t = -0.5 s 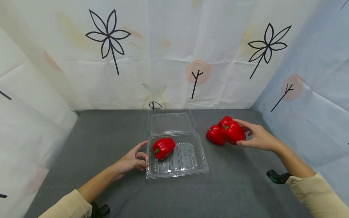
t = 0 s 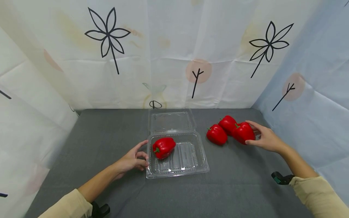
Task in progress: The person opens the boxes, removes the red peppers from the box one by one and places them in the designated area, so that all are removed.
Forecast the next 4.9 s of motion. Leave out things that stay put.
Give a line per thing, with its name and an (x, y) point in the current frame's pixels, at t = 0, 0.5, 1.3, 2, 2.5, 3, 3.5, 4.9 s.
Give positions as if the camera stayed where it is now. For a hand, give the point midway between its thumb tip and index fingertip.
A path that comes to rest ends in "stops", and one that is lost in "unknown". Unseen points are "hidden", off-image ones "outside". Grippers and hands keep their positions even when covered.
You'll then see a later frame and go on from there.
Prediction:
right hand: (246, 132) (249, 134) (248, 137) (245, 125) (211, 125) (181, 136) (167, 143) (166, 148)

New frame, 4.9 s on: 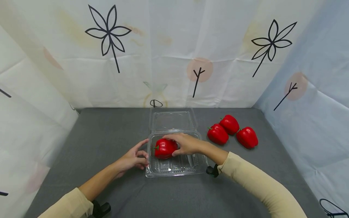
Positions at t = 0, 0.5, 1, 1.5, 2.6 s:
red bell pepper: (166, 149) (177, 152) (193, 147) (210, 141) (239, 143)
right hand: (167, 147) (178, 150) (195, 147) (213, 142) (244, 143)

